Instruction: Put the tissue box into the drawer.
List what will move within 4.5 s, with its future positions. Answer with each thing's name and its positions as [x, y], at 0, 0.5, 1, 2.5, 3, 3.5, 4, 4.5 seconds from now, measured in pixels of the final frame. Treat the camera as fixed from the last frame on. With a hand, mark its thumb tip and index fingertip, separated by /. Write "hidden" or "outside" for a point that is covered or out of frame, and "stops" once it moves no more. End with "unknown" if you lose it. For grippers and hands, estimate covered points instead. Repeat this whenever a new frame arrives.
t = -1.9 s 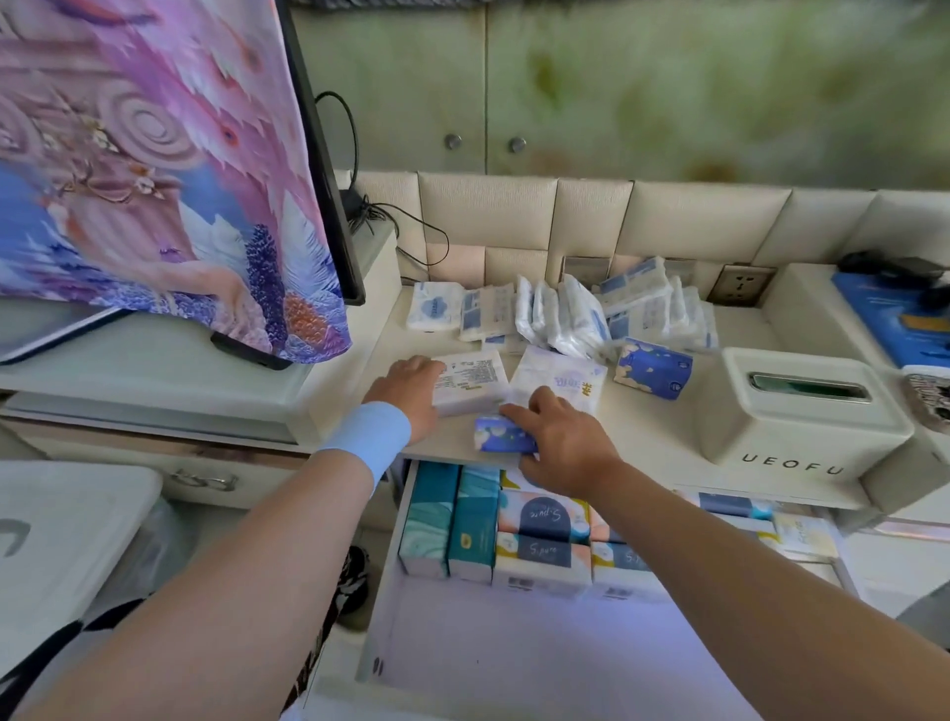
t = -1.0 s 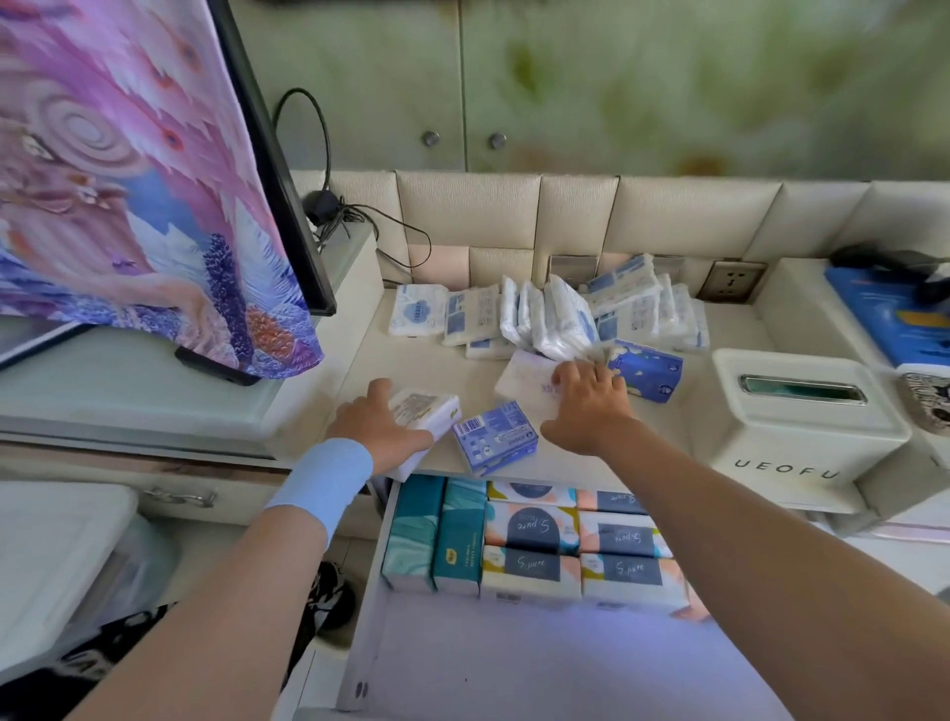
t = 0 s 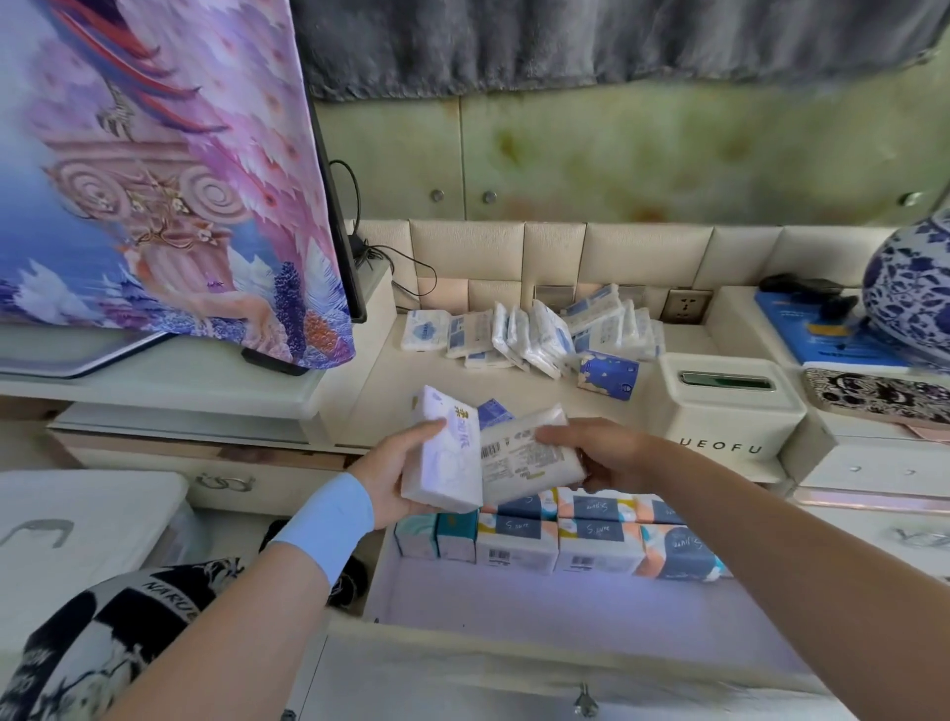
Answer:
white tissue pack with gold logo: [445, 450] [463, 576] [441, 575] [401, 597] hidden hidden hidden hidden
white tissue pack with gold logo: [527, 453] [537, 531] [519, 528] [467, 582] [439, 593] [417, 595] stops
small blue tissue pack: [493, 413] [493, 413] [493, 413] [493, 413] [493, 413] [493, 413] [480, 433] [488, 468]
left hand: [451, 430]/[463, 437] [455, 563]/[444, 526] [433, 555]/[445, 510] [443, 552]/[444, 529] [415, 557]/[412, 515] [420, 556]/[410, 506] [479, 464]/[469, 421] [478, 481]/[476, 478]
right hand: [536, 438]/[537, 452] [528, 515]/[530, 507] [562, 500]/[529, 507] [477, 572]/[472, 557] [468, 585]/[465, 598] [464, 557]/[474, 564] [497, 460]/[485, 410] [503, 479]/[494, 459]

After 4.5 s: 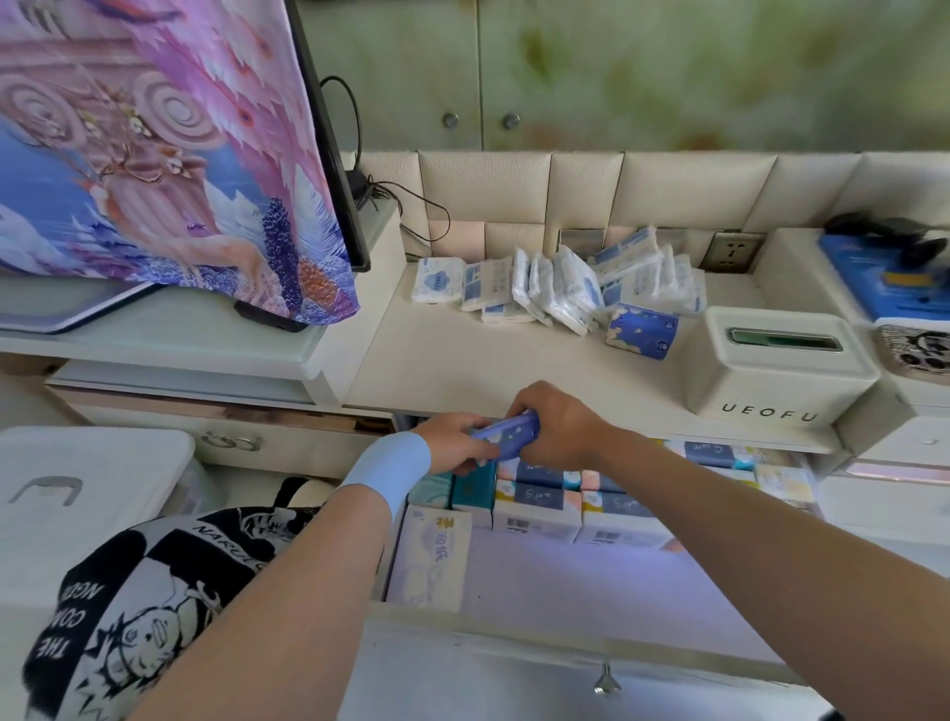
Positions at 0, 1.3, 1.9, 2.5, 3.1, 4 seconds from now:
small blue tissue pack: [508, 434] [481, 554] stops
small blue patterned tissue pack: [641, 332] [641, 332] [613, 339] [551, 427] [482, 579] [483, 534]
left hand: [497, 450]/[494, 446] [548, 373]/[554, 357] [590, 371]/[590, 322] [545, 449]/[542, 432] [461, 547]/[490, 527] [487, 529]/[493, 485]
right hand: [524, 448]/[514, 425] [600, 358]/[591, 337] [621, 354]/[631, 329] [549, 439]/[558, 432] [479, 585]/[516, 593] [516, 493]/[521, 510]

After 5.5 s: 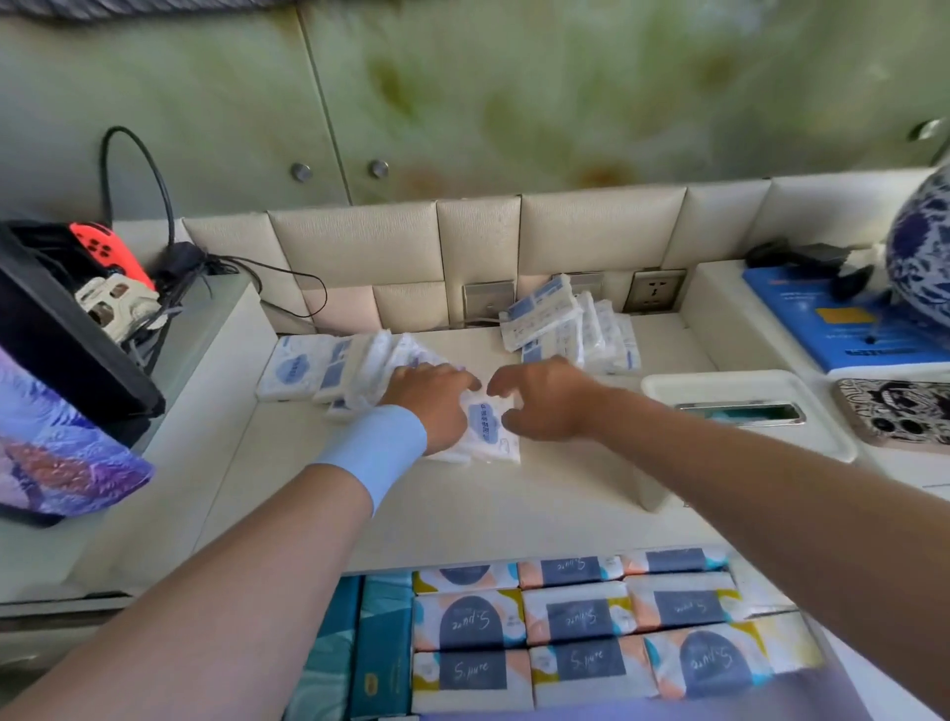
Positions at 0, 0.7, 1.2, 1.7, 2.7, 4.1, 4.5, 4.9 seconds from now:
small cream tissue packet: hidden [579, 417] [579, 425] [573, 428] [565, 491] [721, 624] [762, 610] [771, 627]
small cream tissue packet: hidden hidden hidden [552, 337] [645, 516] [777, 592] hidden hidden
bunch of white-and-blue tissue packets: [478, 422] [450, 408] stops
left hand: [454, 400]/[483, 378] [558, 444]/[582, 406] [566, 443]/[570, 415] [553, 347]/[548, 310] [564, 514]/[581, 479] [732, 637]/[748, 594] [800, 633]/[764, 588] [741, 669]/[748, 611]
right hand: [505, 413]/[491, 384] [680, 386]/[692, 376] [709, 377]/[708, 363] [572, 322]/[559, 305] [648, 529]/[639, 512] [823, 644]/[783, 578] [805, 681]/[775, 610] [821, 692]/[790, 625]

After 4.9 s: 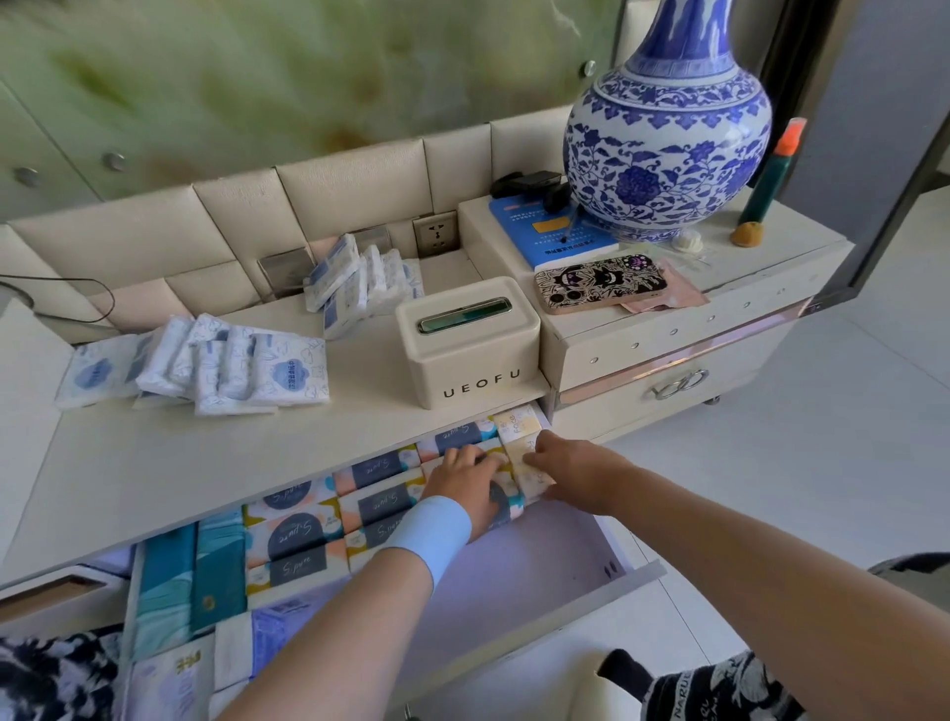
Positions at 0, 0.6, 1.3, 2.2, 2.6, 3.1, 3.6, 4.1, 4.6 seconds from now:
bunch of white-and-blue tissue packets: [263, 372] [263, 372] [263, 372] [272, 362] [293, 394] [300, 467] [332, 588] [326, 557] [289, 526]
left hand: [492, 495]/[501, 457] [478, 497]/[492, 451] [287, 421]/[295, 395] [241, 360]/[247, 360] [288, 374]/[257, 372] [252, 472]/[227, 432] [293, 629]/[290, 557] [253, 652]/[269, 583] [248, 510]/[271, 519]
right hand: [545, 492]/[531, 458] [554, 475]/[541, 448] [358, 419]/[359, 401] [227, 351]/[254, 370] [270, 378]/[272, 395] [297, 479]/[287, 470] [321, 606]/[315, 605] [329, 578]/[329, 554] [288, 547]/[277, 506]

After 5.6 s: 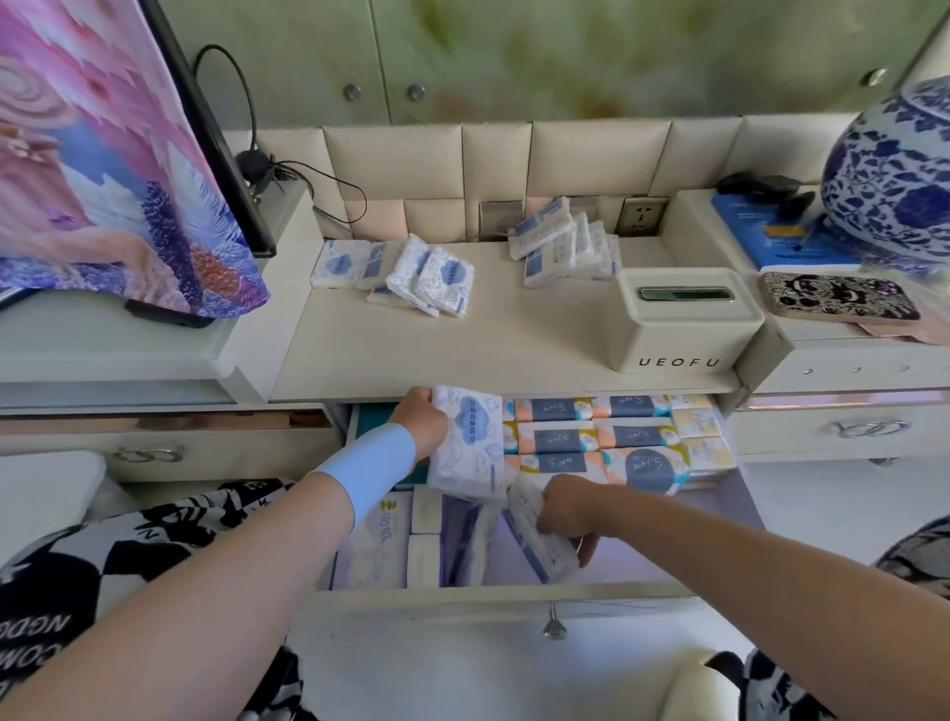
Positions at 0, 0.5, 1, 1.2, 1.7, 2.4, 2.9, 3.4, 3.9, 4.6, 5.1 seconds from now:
bunch of white-and-blue tissue packets: [469, 443] [486, 459] [550, 453] [574, 486] [486, 543] [462, 542] stops
pile of white-and-blue tissue packets: [419, 277] [419, 277] [419, 277] [419, 277] [419, 277] [419, 277] [419, 277] [432, 276] [437, 284] [417, 324] [414, 322]
stack of white-and-blue tissue packets: [570, 253] [570, 253] [570, 253] [570, 253] [570, 253] [570, 253] [570, 253] [557, 260] [549, 278] [518, 349] [510, 330]
flat white-and-blue tissue packet: [539, 226] [539, 226] [539, 226] [539, 226] [539, 226] [539, 226] [539, 226] [533, 227] [535, 241] [491, 302] [470, 267]
left hand: [434, 413]/[441, 406] [457, 422]/[471, 421] [538, 424]/[540, 427] [538, 463]/[552, 462] [466, 532]/[485, 485] [457, 530]/[467, 473] [465, 346]/[463, 318] [452, 262]/[439, 231] [461, 282]/[427, 235] [441, 341]/[416, 288] [466, 294]/[440, 226]
right hand: [544, 525]/[549, 520] [537, 421]/[525, 432] [533, 412]/[533, 441] [551, 471]/[548, 479] [502, 536]/[493, 544] [476, 519]/[482, 537] [519, 344]/[519, 359] [530, 235]/[551, 212] [525, 237]/[562, 235] [492, 304]/[512, 293] [497, 261]/[495, 259]

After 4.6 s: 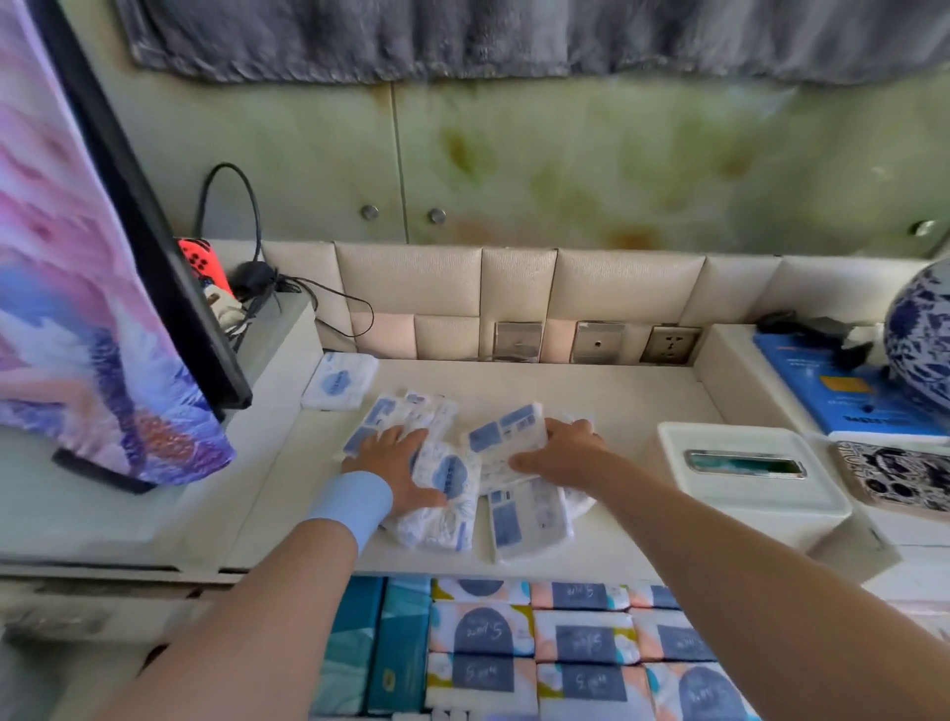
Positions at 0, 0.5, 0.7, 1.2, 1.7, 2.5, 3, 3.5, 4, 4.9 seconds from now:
pile of white-and-blue tissue packets: [417, 468] [412, 500] stops
stack of white-and-blue tissue packets: [537, 510] [536, 517] [536, 517] [541, 480] [558, 486] stops
flat white-and-blue tissue packet: [505, 439] [485, 420] [465, 431] [401, 506] [438, 532] outside outside outside outside outside
flat white-and-blue tissue packet: hidden hidden hidden hidden [565, 462] outside outside outside outside outside
left hand: [445, 497]/[420, 423] [482, 471]/[455, 378] [484, 486]/[470, 414] [398, 484]/[399, 492] [435, 520]/[422, 512] outside/[543, 719] outside outside outside [458, 582]/[461, 552]
right hand: [508, 455]/[531, 435] [522, 424]/[519, 422] [460, 428]/[466, 437] [571, 550]/[497, 477] [588, 461]/[572, 452] outside outside outside outside [533, 602]/[522, 611]

